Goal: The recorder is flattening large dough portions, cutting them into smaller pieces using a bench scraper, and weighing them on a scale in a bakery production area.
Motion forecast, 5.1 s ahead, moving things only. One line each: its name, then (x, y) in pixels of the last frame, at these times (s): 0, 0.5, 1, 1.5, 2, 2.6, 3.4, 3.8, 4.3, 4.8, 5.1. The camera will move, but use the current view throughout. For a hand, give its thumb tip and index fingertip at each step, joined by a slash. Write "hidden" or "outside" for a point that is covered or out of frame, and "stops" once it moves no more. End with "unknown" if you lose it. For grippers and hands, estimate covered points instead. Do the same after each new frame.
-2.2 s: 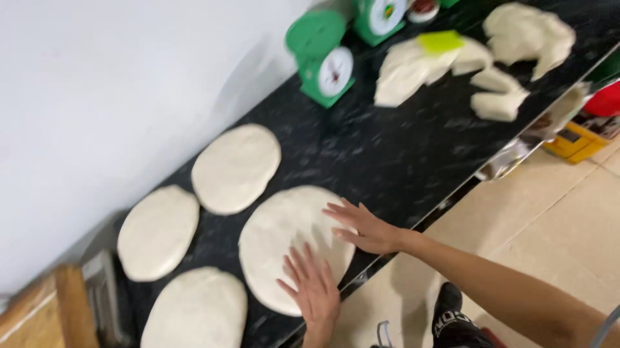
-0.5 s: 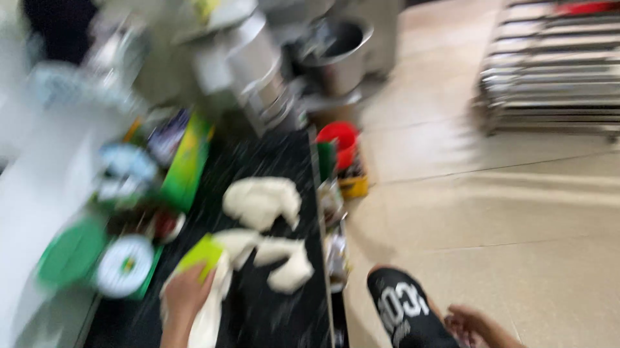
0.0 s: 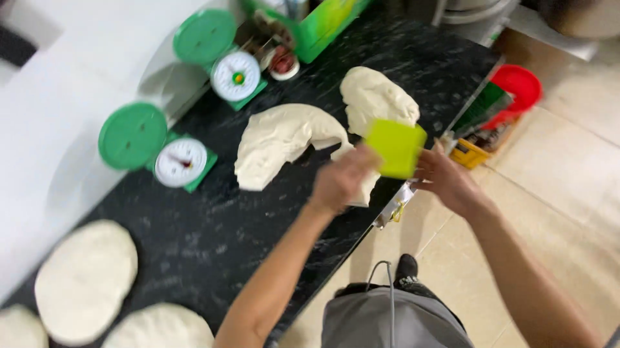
lime green bench scraper: (394, 148) (403, 172) (339, 186) (341, 138) (347, 100) (313, 128) (251, 132) (220, 175) (221, 120) (242, 163) (306, 117)
large lump of dough: (286, 138) (289, 131) (278, 142) (290, 138) (284, 133) (282, 153) (291, 152) (279, 153) (279, 149) (290, 179) (285, 179)
left hand: (359, 167)/(374, 158) (354, 183)/(333, 166) (303, 168)/(290, 151) (305, 169)/(300, 158) (275, 168)/(261, 161) (254, 166)/(238, 169) (254, 171)/(240, 177) (255, 182)/(243, 185) (241, 172)/(233, 172) (267, 192)/(244, 194) (262, 156)/(248, 146)
right hand: (435, 152)/(412, 156) (400, 166)/(409, 166) (340, 174)/(350, 180) (338, 134)/(343, 137) (347, 103)/(358, 92) (314, 134)/(313, 129) (268, 132)/(261, 133) (235, 177)/(233, 175) (233, 125)/(236, 112) (262, 162)/(259, 156) (303, 118)/(308, 111)

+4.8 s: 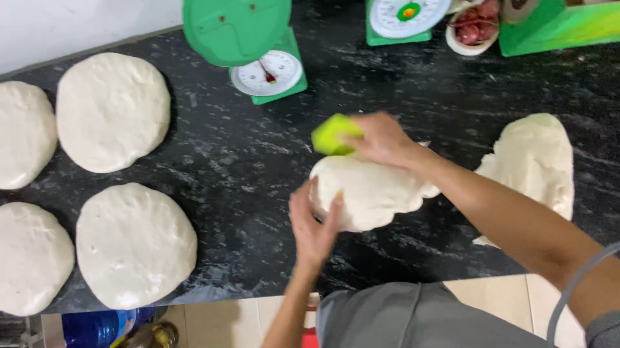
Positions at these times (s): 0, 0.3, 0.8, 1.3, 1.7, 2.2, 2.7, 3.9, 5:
lime green bench scraper: (336, 134) (450, 142) (383, 137) (324, 177) (361, 130) (413, 149) (319, 184) (385, 160) (385, 160)
large lump of dough: (370, 190) (365, 187) (330, 196) (302, 201) (303, 194) (288, 208) (301, 197) (316, 195) (316, 201)
left hand: (339, 194)/(312, 170) (364, 149)/(356, 115) (308, 187)/(291, 149) (282, 179)/(272, 160) (285, 154)/(284, 141) (232, 175)/(238, 160) (258, 188)/(277, 174) (284, 203)/(271, 177) (288, 189)/(289, 164)
right hand: (353, 137)/(354, 124) (441, 128)/(452, 121) (383, 137)/(384, 134) (336, 178)/(338, 169) (363, 126)/(374, 120) (418, 139)/(429, 137) (318, 193)/(325, 166) (337, 177)/(346, 147) (319, 156)/(332, 169)

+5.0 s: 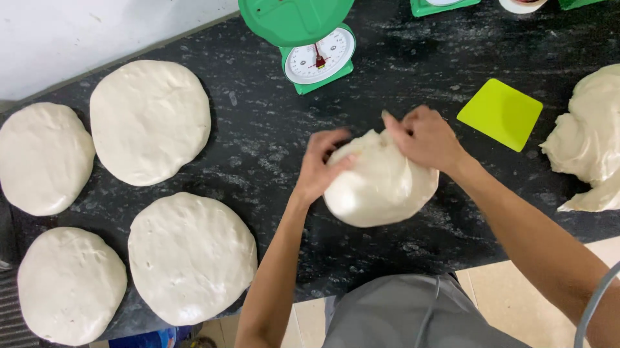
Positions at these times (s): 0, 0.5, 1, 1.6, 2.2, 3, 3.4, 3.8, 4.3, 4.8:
lime green bench scraper: (501, 114) (501, 114) (501, 114) (501, 114) (499, 117) (498, 118) (523, 164) outside outside outside
large lump of dough: (381, 180) (381, 185) (381, 167) (373, 137) outside outside stops
left hand: (358, 167)/(349, 142) (340, 164)/(333, 158) (338, 163)/(350, 145) (346, 120)/(345, 110) outside (330, 105)/(320, 87) (472, 168)/(458, 145) outside/(593, 195) (611, 215)/(576, 196) outside
right hand: (383, 131)/(392, 145) (370, 136)/(377, 141) (420, 136)/(399, 135) (402, 116)/(402, 91) outside (493, 136)/(537, 96) (531, 174)/(539, 153) outside outside outside

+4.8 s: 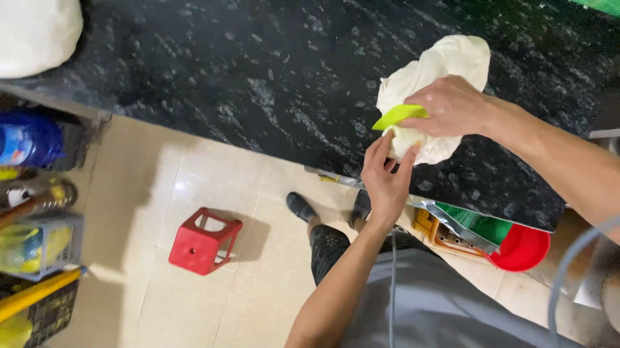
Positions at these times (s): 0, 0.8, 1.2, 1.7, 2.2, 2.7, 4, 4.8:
lime green bench scraper: (399, 116) (401, 144) (365, 91) (317, 81) (313, 65) (312, 63) (286, 21) (470, 75)
fist-sized piece of dough: (412, 148) (406, 169) (257, 41) outside outside outside (270, 41) (181, 4)
left hand: (416, 153)/(391, 134) (429, 176)/(396, 142) (246, 11)/(252, 1) outside outside outside (273, 46)/(276, 16) outside
right hand: (405, 127)/(407, 117) (408, 147)/(403, 140) (364, 78)/(362, 83) (312, 78)/(318, 74) (305, 47)/(323, 55) (304, 42)/(323, 52) (285, 30)/(296, 33) (476, 64)/(489, 69)

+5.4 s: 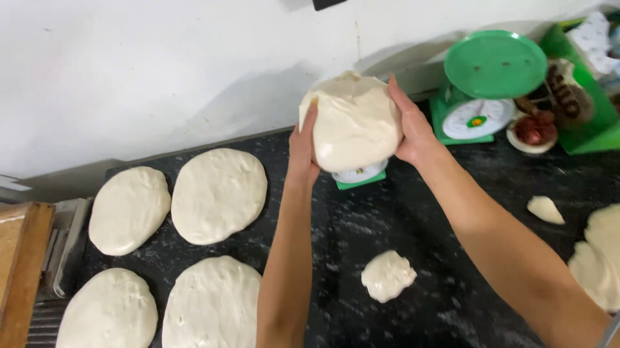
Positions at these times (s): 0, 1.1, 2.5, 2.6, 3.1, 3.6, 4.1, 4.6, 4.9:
large lump of dough: (353, 122) (383, 286) (363, 269) (365, 265) (358, 271) (351, 266) (360, 281) (355, 276) (351, 263)
small green dial scale: (359, 174) (359, 174) (362, 139) (379, 125) (377, 149) stops
left hand: (310, 108)/(321, 107) (345, 282)/(320, 260) (329, 228)/(329, 225) (322, 219)/(330, 223) (348, 245)/(346, 248) (301, 247)/(288, 238) (329, 228)/(331, 239) (323, 248)/(334, 252) (303, 272)/(293, 268)
right hand: (391, 88)/(370, 92) (427, 273)/(443, 247) (381, 143)/(383, 131) (398, 129)/(403, 116) (387, 268)/(399, 257) (367, 226)/(380, 211) (354, 222)/(371, 240) (379, 253)/(383, 243) (372, 213)/(376, 202)

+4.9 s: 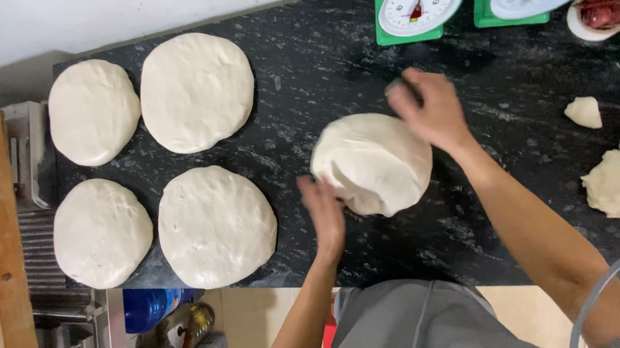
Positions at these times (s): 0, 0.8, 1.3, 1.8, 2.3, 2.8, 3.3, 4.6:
large lump of dough: (372, 164) (373, 174) (373, 177) (361, 170) (365, 172) (373, 171) (369, 174) (325, 145)
left hand: (317, 178)/(302, 175) (307, 173)/(321, 187) (338, 140)/(354, 147) (329, 120)/(324, 134) (317, 125)/(317, 140) (310, 142)/(310, 142) (318, 123)/(340, 147) (301, 97)/(291, 76)
right hand: (399, 104)/(401, 90) (409, 102)/(409, 98) (402, 146)/(392, 149) (355, 117)/(357, 114) (355, 123)/(367, 114) (414, 129)/(417, 112) (400, 150)/(394, 162) (306, 119)/(299, 82)

